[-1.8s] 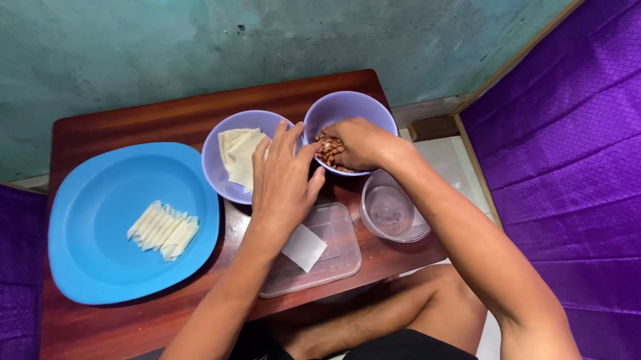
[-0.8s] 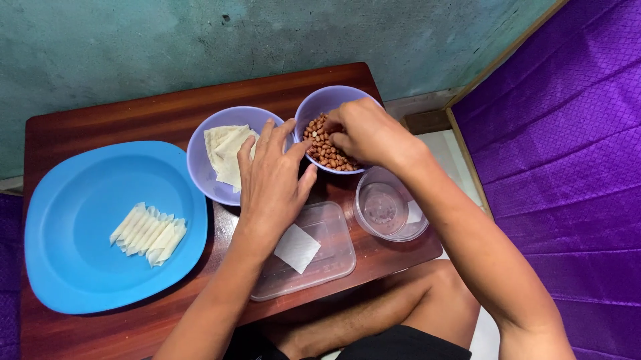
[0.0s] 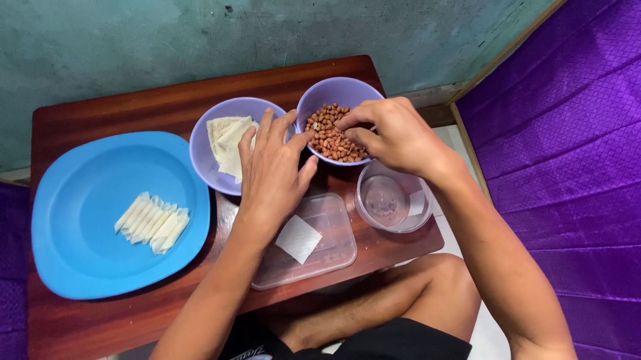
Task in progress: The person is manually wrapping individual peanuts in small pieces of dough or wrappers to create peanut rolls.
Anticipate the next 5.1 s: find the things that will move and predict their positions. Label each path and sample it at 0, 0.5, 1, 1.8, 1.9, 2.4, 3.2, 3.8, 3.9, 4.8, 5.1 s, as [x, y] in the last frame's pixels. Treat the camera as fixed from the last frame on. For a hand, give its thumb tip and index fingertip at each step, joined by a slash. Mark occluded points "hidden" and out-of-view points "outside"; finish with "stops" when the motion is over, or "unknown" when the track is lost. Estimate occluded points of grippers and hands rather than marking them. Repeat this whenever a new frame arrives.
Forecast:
left hand: [313, 160]/[309, 137] [282, 243]/[285, 229] [289, 262]/[289, 258] stops
right hand: [350, 133]/[342, 130] [316, 257]/[306, 251] [295, 257]/[290, 257] [294, 260]/[292, 251] [297, 257]/[292, 251] [295, 259]/[291, 254] [297, 259]/[293, 260] [295, 259]/[293, 258] [294, 260]/[293, 255] [293, 255]/[294, 252] [294, 252]/[295, 252]

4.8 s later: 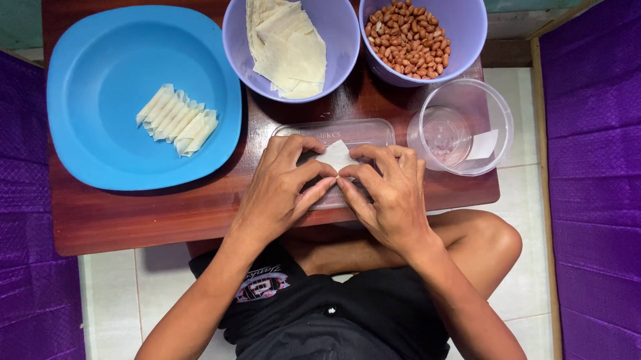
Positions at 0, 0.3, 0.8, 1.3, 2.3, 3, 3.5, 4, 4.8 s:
small white dough wrapper: [338, 158] [336, 157] [337, 157] [335, 164] [341, 156] [349, 173] stops
reddish-brown peanut: hidden hidden hidden hidden [342, 168] [351, 179] stops
left hand: [333, 180]/[330, 176] [334, 179]/[331, 173] [334, 178]/[329, 173] [335, 180]/[331, 157] [340, 180]/[335, 168] [545, 282]/[538, 276] [531, 276]/[541, 267] [538, 273]/[556, 246] [497, 254]/[539, 231]
right hand: [340, 176]/[341, 173] [342, 172]/[342, 173] [341, 173]/[340, 171] [340, 177]/[341, 155] [352, 173]/[345, 169] [517, 268]/[515, 256] [526, 267]/[519, 268] [544, 266]/[514, 265] [531, 278]/[538, 252]

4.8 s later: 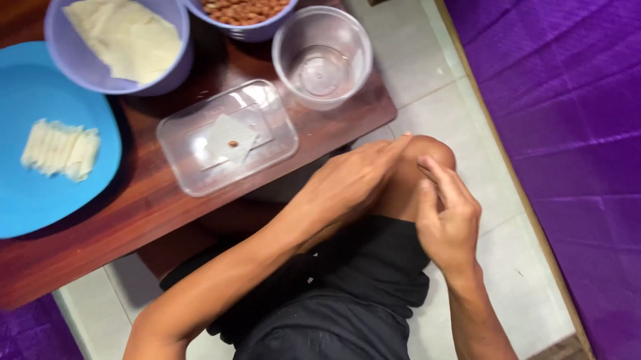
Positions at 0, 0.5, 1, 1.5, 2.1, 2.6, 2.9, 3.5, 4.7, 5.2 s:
reddish-brown peanut: [233, 144] [233, 144] hidden hidden hidden [229, 158] [230, 158] hidden hidden hidden
left hand: [380, 167]/[407, 132] [209, 166]/[214, 157] [217, 164]/[219, 157] [216, 155]/[217, 155] [215, 162]/[214, 160] [216, 161]/[218, 160] [217, 161]/[218, 157] [222, 160]/[221, 158] [218, 156]/[218, 155] [218, 156]/[218, 156]
right hand: [423, 180]/[420, 153] [227, 147]/[223, 140] [221, 141]/[218, 141] [220, 151]/[222, 151] [225, 150]/[224, 148] [228, 159]/[221, 154] [228, 152]/[224, 152] [232, 157]/[226, 156] [223, 149]/[226, 148] [225, 149]/[225, 148]

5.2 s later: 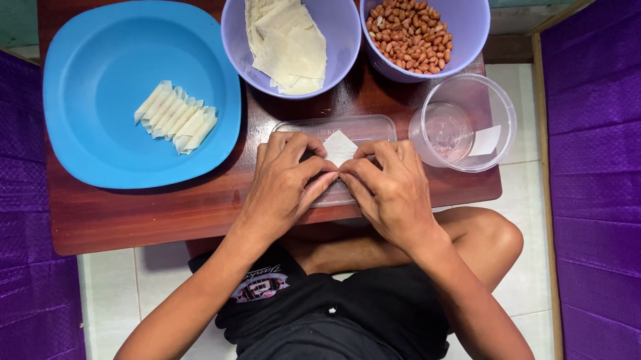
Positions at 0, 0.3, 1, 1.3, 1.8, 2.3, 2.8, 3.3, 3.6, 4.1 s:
left hand: [335, 175]/[333, 174] [336, 172]/[332, 172] [337, 171]/[334, 167] [338, 170]/[333, 168] [337, 166]/[334, 165] [336, 167]/[334, 164] [336, 165]/[333, 162] [336, 162]/[333, 157] [337, 161]/[333, 154] [335, 163]/[333, 159]
right hand: [344, 171]/[344, 169] [344, 167]/[343, 168] [346, 168]/[345, 168] [347, 166]/[344, 165] [347, 164]/[343, 163] [346, 162]/[344, 161] [345, 161]/[345, 159] stops

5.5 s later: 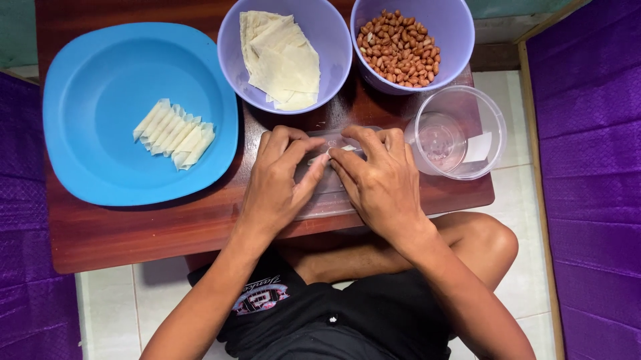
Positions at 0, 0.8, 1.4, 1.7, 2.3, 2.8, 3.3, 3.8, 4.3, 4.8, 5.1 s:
small white dough wrapper: [332, 154] [340, 174] [327, 161] [328, 166] [333, 190] [338, 186] [357, 171] [355, 174] [230, 139] [134, 112] [134, 114]
left hand: [326, 157]/[324, 146] [332, 176]/[342, 158] [334, 171]/[330, 164] [340, 180]/[326, 169] [348, 209]/[349, 182] [336, 194]/[339, 183] [349, 186]/[352, 188] [334, 196]/[338, 196] [30, 130]/[43, 122] [99, 118]/[101, 109] [102, 121]/[110, 118]
right hand: [334, 156]/[334, 155] [345, 178]/[340, 186] [345, 177]/[333, 167] [342, 182]/[331, 172] [338, 197]/[327, 194] [344, 198]/[334, 195] [354, 177]/[344, 180] [357, 175]/[350, 180] [144, 123]/[149, 122] [129, 95]/[131, 99] [133, 100]/[135, 104]

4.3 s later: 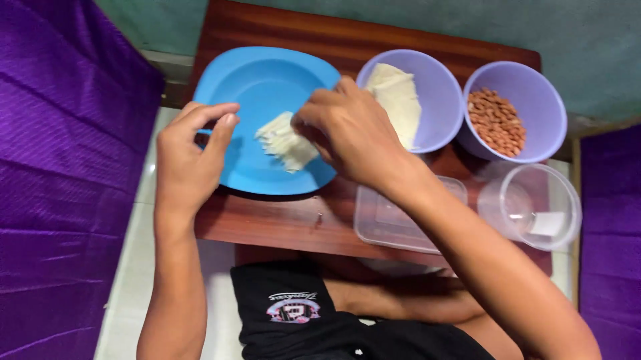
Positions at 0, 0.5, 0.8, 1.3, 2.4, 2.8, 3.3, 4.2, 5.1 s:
small white dough wrapper: [345, 163] [264, 118] stops
small white dough wrapper: hidden hidden hidden hidden [388, 116] [389, 114] [402, 113] [432, 191] [417, 195]
left hand: [233, 115]/[241, 112] [249, 117]/[250, 110] [248, 119]/[251, 118] [250, 119]/[251, 120] [365, 123]/[365, 121] [366, 128]/[364, 127] [367, 129]/[371, 121] [433, 199]/[432, 184] [412, 192]/[410, 164]
right hand: [305, 133]/[309, 133] [269, 105]/[268, 108] [271, 109]/[270, 113] [275, 106]/[271, 105] [412, 115]/[409, 102] [404, 108]/[407, 100] [423, 107]/[427, 103] [451, 196]/[454, 180] [446, 191]/[438, 182]

